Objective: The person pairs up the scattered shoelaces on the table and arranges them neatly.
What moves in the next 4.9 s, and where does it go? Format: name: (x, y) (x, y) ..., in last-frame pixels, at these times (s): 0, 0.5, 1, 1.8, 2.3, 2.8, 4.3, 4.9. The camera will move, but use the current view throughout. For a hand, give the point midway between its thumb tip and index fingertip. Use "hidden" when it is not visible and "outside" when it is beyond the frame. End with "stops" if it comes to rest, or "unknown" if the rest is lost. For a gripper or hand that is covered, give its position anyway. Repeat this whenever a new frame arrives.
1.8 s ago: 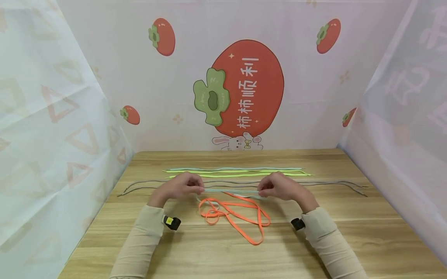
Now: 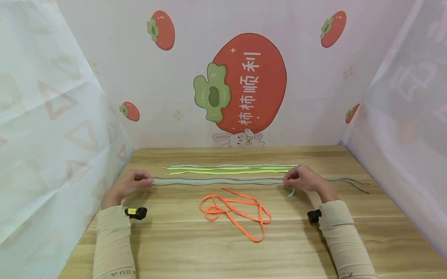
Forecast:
light blue shoelace: (225, 181) (225, 182) (226, 181) (232, 168) (234, 163) stops
left hand: (148, 182) (145, 185) (145, 186) (156, 171) (160, 161) (162, 161) (172, 172) (210, 197)
right hand: (282, 184) (291, 183) (300, 183) (305, 171) (307, 164) (304, 162) (279, 169) (247, 199)

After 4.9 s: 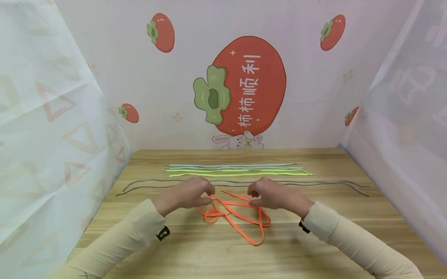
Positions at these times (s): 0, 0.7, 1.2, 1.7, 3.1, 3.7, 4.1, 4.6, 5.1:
orange shoelace: (237, 204) (231, 206) (230, 206) (230, 204) (234, 203) (236, 202) (236, 199) (238, 197) (238, 194)
left hand: (209, 200) (228, 209) (229, 211) (224, 207) (203, 205) (195, 203) (190, 201) (187, 200) (182, 199)
right hand: (246, 202) (232, 217) (228, 211) (230, 207) (262, 208) (274, 206) (280, 201) (286, 199) (293, 195)

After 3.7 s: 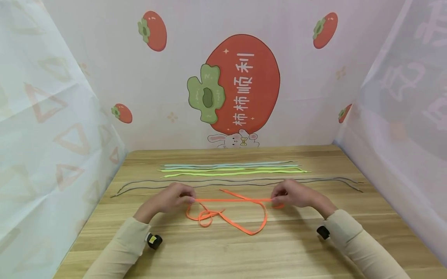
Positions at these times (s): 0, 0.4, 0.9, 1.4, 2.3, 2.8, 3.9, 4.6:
orange shoelace: (232, 201) (233, 198) (234, 196) (234, 193) (234, 191) (234, 191) stops
left hand: (191, 203) (185, 201) (182, 200) (178, 200) (164, 201) (153, 201) (147, 193) (150, 195)
right hand: (270, 203) (276, 199) (282, 196) (288, 193) (301, 187) (309, 186) (312, 183) (311, 188)

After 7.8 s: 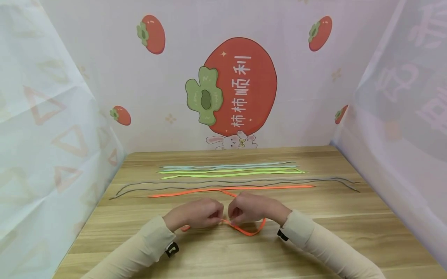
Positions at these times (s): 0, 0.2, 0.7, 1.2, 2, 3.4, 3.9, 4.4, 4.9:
orange shoelace: (226, 222) (226, 217) (224, 219) (225, 222) (227, 222) (230, 210) (231, 206) (232, 201) (232, 199)
left hand: (216, 222) (219, 220) (215, 221) (207, 224) (193, 224) (171, 217) (167, 214) (157, 210) (145, 207)
right hand: (229, 224) (226, 223) (228, 225) (239, 228) (256, 226) (289, 211) (294, 205) (303, 199) (309, 197)

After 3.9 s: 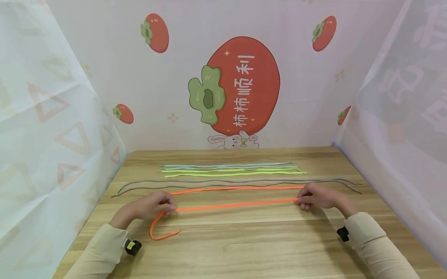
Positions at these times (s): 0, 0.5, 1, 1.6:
orange shoelace: (232, 205) (233, 200) (233, 198) (233, 194)
left hand: (168, 212) (158, 208) (146, 205) (142, 200)
right hand: (296, 205) (305, 200) (311, 198) (315, 195)

